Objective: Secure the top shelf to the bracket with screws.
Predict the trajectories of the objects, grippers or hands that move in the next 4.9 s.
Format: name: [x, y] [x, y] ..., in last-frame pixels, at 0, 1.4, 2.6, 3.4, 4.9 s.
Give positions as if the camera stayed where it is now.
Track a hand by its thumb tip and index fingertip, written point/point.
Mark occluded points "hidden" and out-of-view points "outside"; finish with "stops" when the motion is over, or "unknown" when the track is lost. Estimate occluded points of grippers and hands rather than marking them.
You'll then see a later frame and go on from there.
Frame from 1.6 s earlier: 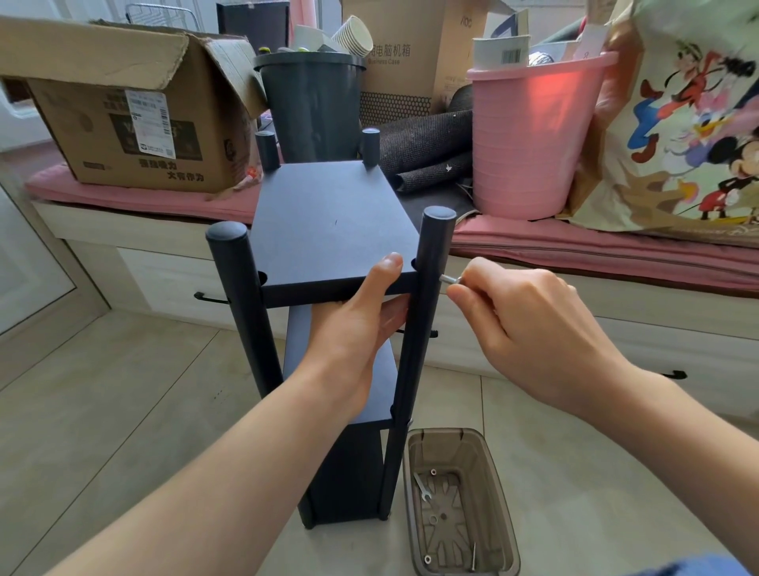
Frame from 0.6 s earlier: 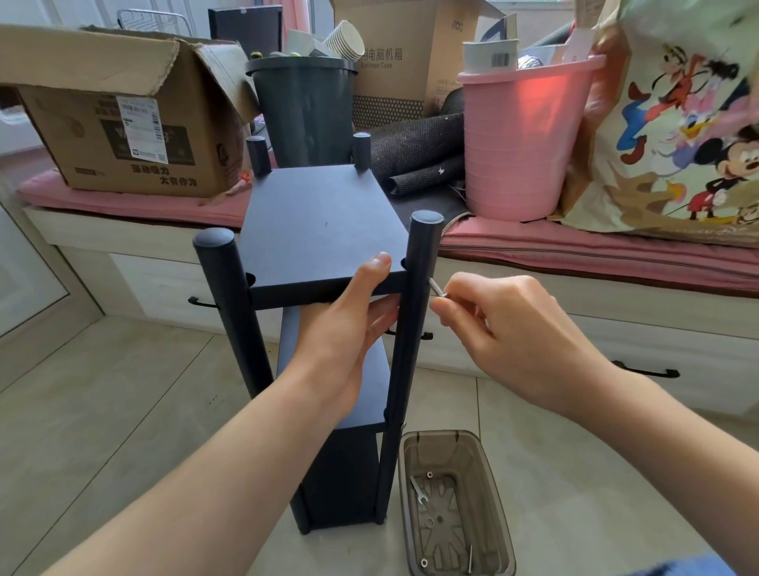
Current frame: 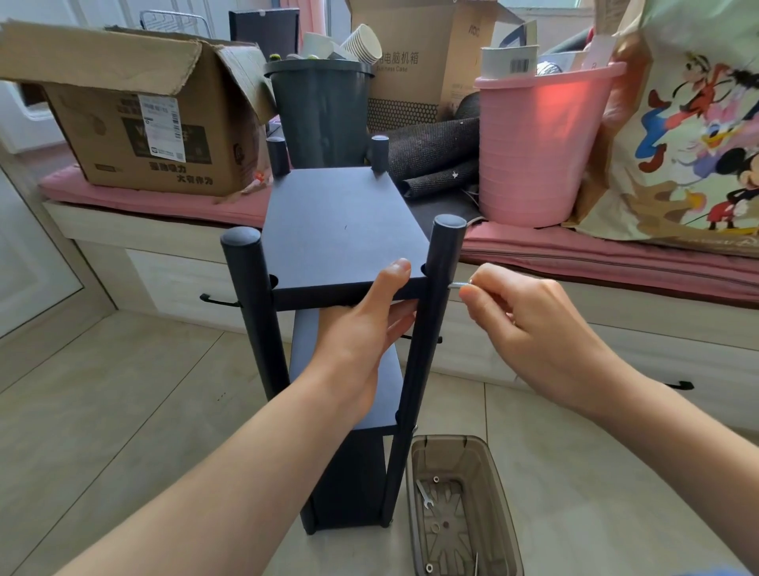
left hand: [410, 260]/[424, 257] [411, 256]/[423, 247] [412, 257]/[426, 258] [410, 261]/[425, 258] [404, 267]/[411, 272]
right hand: [463, 285]/[481, 321] [453, 283]/[464, 337] [459, 281]/[467, 318] [453, 276]/[465, 320] [443, 284]/[486, 324]

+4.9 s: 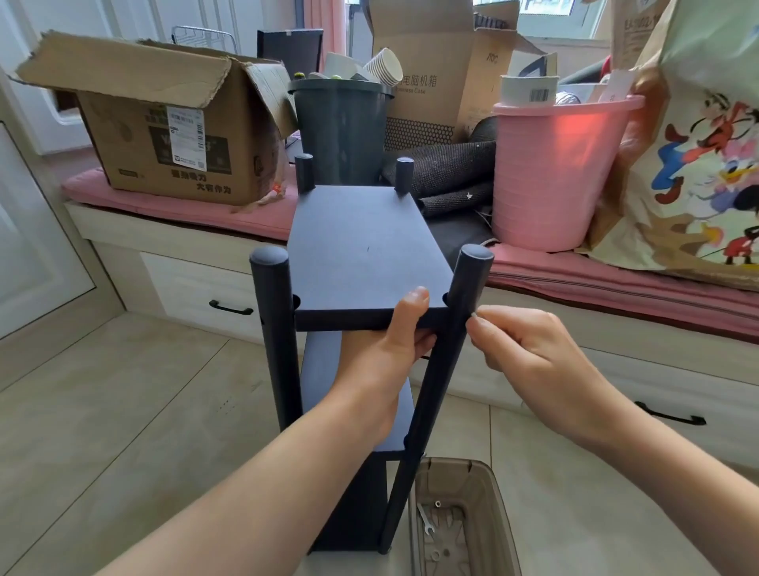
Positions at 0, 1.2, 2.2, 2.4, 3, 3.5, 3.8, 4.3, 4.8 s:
black three-tier shelf rack: [369, 280] [361, 266] [368, 273] stops
left hand: [424, 290]/[430, 295] [406, 281]/[406, 274] [421, 287]/[423, 288] [424, 291]/[424, 283] [424, 285]/[421, 278] [417, 283]/[419, 277] stops
right hand: [464, 310]/[505, 352] [456, 322]/[495, 365] [469, 309]/[477, 348] [462, 302]/[493, 358] [476, 314]/[492, 347] [477, 320]/[485, 350] [481, 305]/[487, 357] [479, 299]/[491, 359] [470, 312]/[486, 355]

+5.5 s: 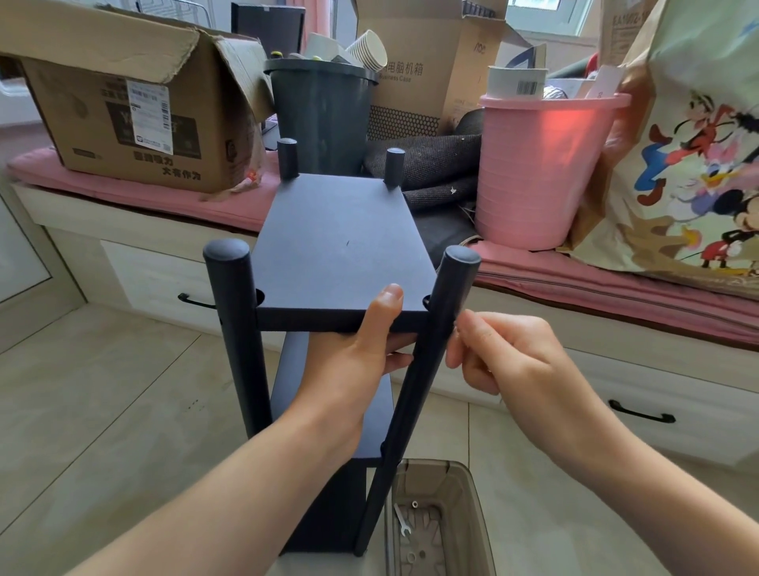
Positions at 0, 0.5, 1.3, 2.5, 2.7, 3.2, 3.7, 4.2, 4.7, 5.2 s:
black three-tier shelf rack: [344, 278] [344, 278] [349, 278] [348, 275] [349, 275] [349, 276] [345, 277] [341, 290] [319, 267] [315, 268]
left hand: [395, 283]/[403, 284] [396, 284]/[401, 279] [402, 285]/[424, 287] [405, 280]/[405, 279] [404, 280]/[407, 279] [404, 281]/[409, 283] [395, 286]/[403, 284] [370, 317]/[386, 342] [287, 292]/[295, 295] [343, 348]/[323, 279]
right hand: [462, 308]/[462, 373] [464, 303]/[460, 365] [459, 317]/[473, 358] [458, 311]/[461, 368] [453, 327]/[463, 364] [457, 306]/[462, 371] [437, 323]/[453, 359] [409, 396]/[399, 269] [317, 345]/[335, 267] [384, 260]/[341, 269]

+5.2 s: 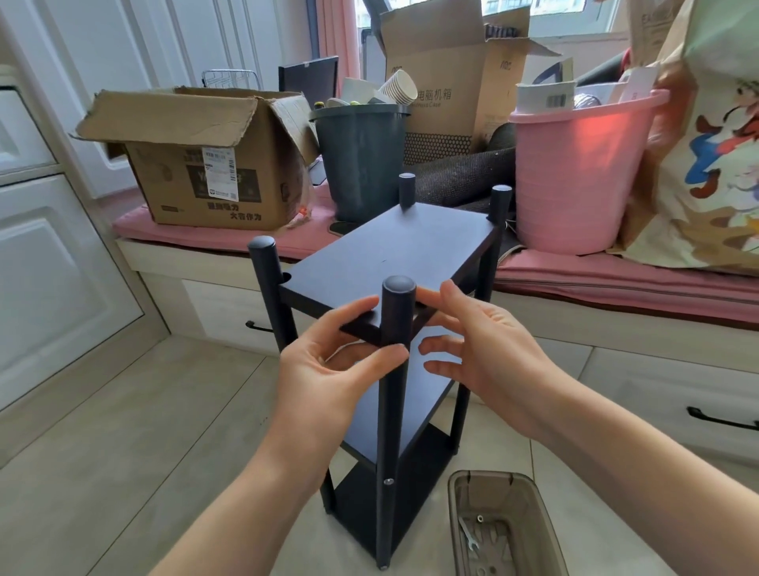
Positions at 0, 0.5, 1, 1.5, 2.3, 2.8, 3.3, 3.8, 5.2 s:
black three-tier shelf rack: [379, 291] [393, 290] [416, 310] [413, 325] [428, 327] [429, 325] [422, 311] [389, 284] [277, 284]
small metal nut: hidden hidden outside hidden hidden hidden hidden [449, 341] hidden
left hand: [408, 356]/[385, 300] [421, 348]/[389, 311] [433, 348]/[408, 304] [438, 342]/[434, 311] [461, 345]/[452, 315] [466, 345]/[455, 314] [470, 348]/[442, 290] [399, 323]/[372, 281] [202, 294]/[192, 265]
right hand: [436, 280]/[400, 290] [458, 323]/[456, 286] [491, 507]/[494, 519] outside/[471, 566] outside outside [460, 454]/[462, 460] [446, 338]/[433, 342] [228, 289]/[209, 280]

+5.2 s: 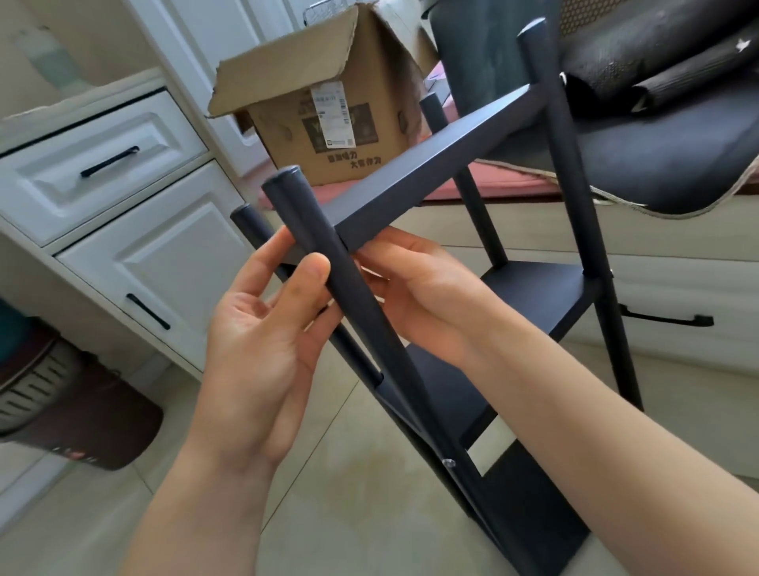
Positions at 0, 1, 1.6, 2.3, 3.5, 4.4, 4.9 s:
left hand: [315, 258]/[305, 221] [319, 260]/[315, 221] [320, 265]/[316, 220] [323, 261]/[313, 225] stops
right hand: [351, 246]/[328, 237] [345, 245]/[327, 242] [344, 246]/[326, 242] [340, 239]/[322, 251] [346, 239]/[323, 235] [343, 238]/[321, 244] [341, 233]/[334, 247]

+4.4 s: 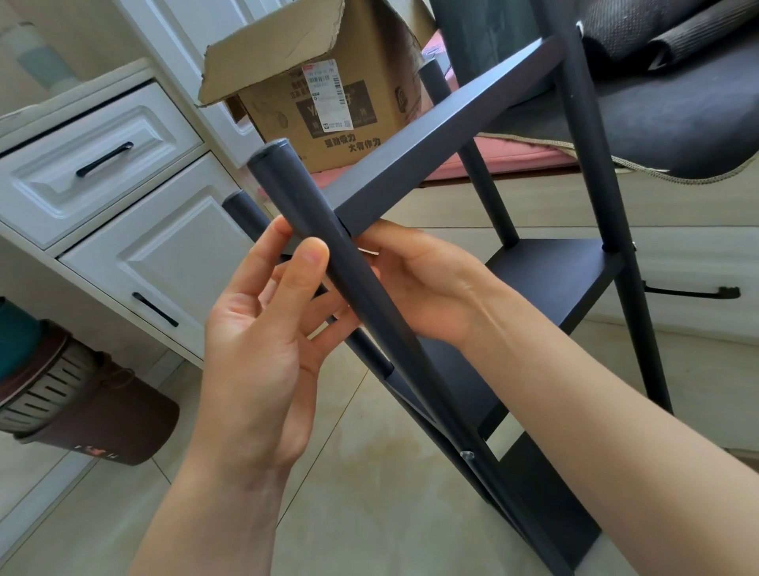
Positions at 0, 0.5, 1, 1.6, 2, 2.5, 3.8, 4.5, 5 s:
black three-tier shelf rack: [412, 211] [408, 211] [405, 213] [407, 213] [425, 201] [511, 184] [735, 189] [679, 223] outside
left hand: [318, 252]/[313, 210] [317, 248]/[312, 208] [315, 247]/[310, 206] [321, 253]/[317, 208] [375, 253]/[357, 206] [516, 233]/[478, 170] [638, 259]/[507, 154] outside unknown
right hand: [340, 222]/[317, 229] [337, 216]/[330, 232] [341, 225]/[319, 236] [341, 228]/[316, 235] [378, 219]/[350, 240] [548, 196]/[506, 213] outside outside unknown

